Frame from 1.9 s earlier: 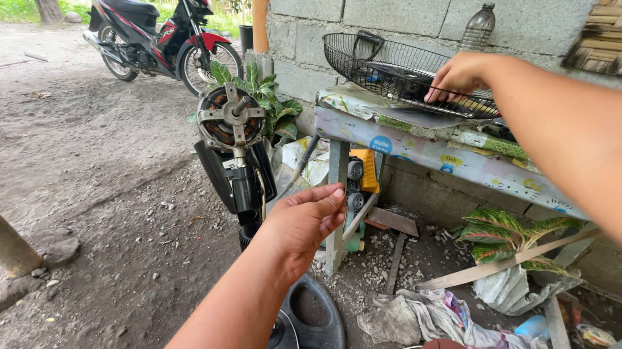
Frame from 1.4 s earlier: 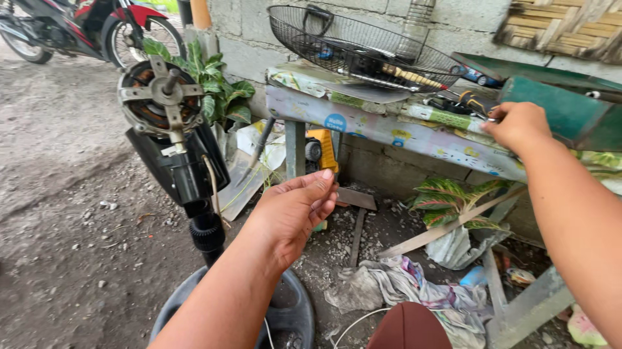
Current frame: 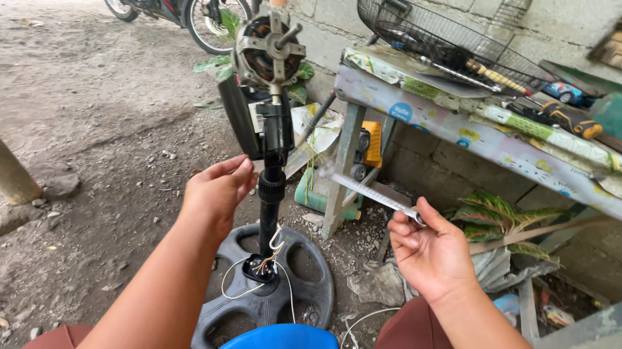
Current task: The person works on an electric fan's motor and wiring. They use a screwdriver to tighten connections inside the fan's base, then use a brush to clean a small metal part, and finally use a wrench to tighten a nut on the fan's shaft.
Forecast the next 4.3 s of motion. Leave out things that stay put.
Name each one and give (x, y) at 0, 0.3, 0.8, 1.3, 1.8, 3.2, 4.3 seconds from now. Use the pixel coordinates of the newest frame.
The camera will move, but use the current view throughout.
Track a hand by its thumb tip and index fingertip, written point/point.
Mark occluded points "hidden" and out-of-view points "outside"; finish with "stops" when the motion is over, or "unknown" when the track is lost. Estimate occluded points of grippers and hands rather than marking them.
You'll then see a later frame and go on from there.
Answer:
silver combination wrench: (371, 195) (366, 192) (342, 203) (336, 205) (329, 205) (327, 186) (277, 187)
left hand: (247, 165)/(247, 159) (248, 150)/(240, 133) (261, 139)/(253, 127) (263, 141)/(259, 130) (258, 139)/(257, 129) (225, 79)/(224, 98) (262, 42)/(243, 55)
right hand: (426, 201)/(415, 212) (425, 187)/(417, 202) (400, 195)/(398, 204) (393, 198)/(391, 207) (388, 196)/(387, 207) (387, 183)/(387, 197) (279, 208)/(298, 229)

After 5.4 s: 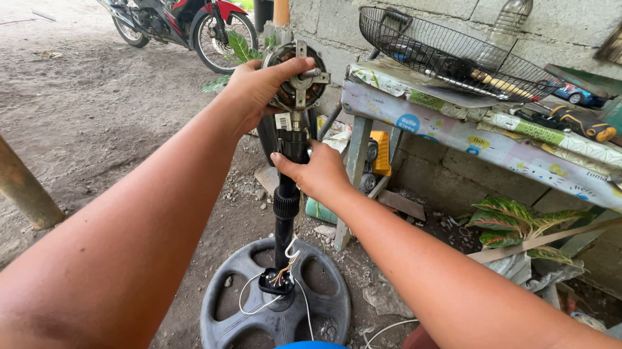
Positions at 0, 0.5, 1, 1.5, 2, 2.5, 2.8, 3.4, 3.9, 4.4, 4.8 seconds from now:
silver combination wrench: hidden hidden hidden hidden hidden hidden hidden (350, 166) (298, 173) (282, 194) (288, 199)
left hand: (303, 63)/(288, 67) (317, 73)/(284, 53) (306, 72)/(278, 56) (327, 92)/(264, 40) (299, 67)/(262, 52) (309, 64)/(246, 43) (309, 67)/(259, 53) (290, 53)/(296, 70) (256, 52)/(259, 70) (247, 62)/(250, 70) (242, 69)/(248, 78)
right hand: (272, 159)/(291, 152) (272, 164)/(294, 150) (270, 183)/(307, 146) (274, 159)/(296, 139) (270, 163)/(295, 148) (277, 159)/(306, 142) (269, 165)/(304, 148) (355, 98)/(340, 162) (294, 162)/(298, 183) (259, 204)/(276, 199) (265, 224)/(271, 202)

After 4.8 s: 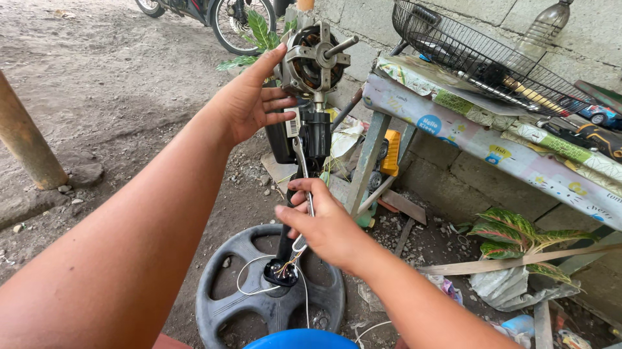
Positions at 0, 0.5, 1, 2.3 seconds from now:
silver combination wrench: (307, 189) (298, 178) (303, 175) (301, 186)
left hand: (278, 52)/(277, 63) (264, 143)/(268, 150) (266, 153)/(275, 158) (257, 151)/(268, 159)
right hand: (283, 211)/(289, 190) (293, 198)/(303, 185) (307, 194)/(305, 182) (310, 199)/(305, 210)

